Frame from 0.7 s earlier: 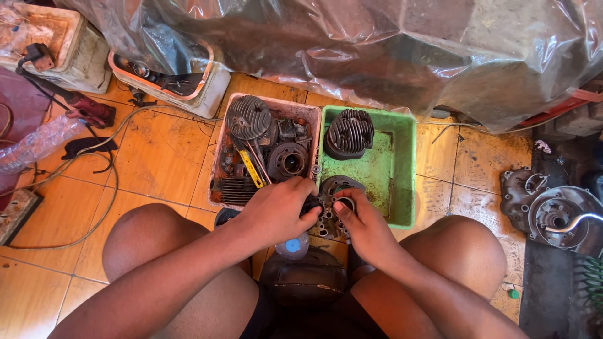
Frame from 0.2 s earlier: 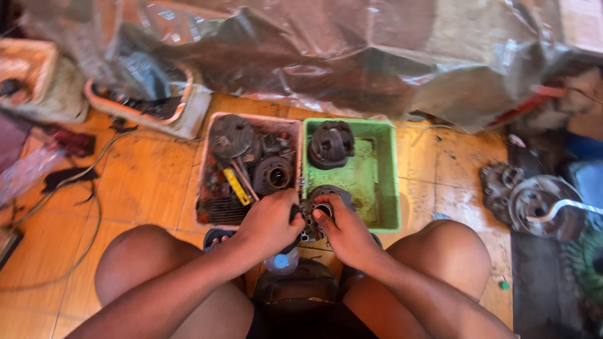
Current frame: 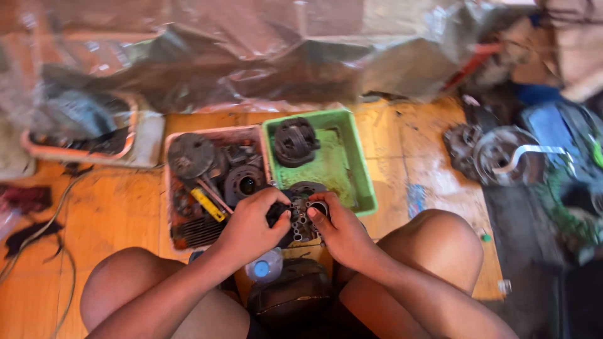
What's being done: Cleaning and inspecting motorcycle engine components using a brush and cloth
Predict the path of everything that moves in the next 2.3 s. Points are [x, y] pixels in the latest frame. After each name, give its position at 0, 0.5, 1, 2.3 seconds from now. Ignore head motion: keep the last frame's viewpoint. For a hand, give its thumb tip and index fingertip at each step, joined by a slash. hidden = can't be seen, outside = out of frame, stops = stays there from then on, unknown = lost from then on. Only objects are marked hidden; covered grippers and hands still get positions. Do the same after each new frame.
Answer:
grey metal crankcase half: [305, 211] [324, 211] [329, 216] [332, 219]
black cloth: [277, 215] [294, 213] stops
left hand: [286, 216]/[288, 204] [306, 219]/[304, 211] [301, 218]/[297, 208] [300, 219]/[306, 210]
right hand: [314, 208]/[311, 199] [328, 223]/[334, 212] [324, 221]/[333, 210] [325, 224]/[327, 216]

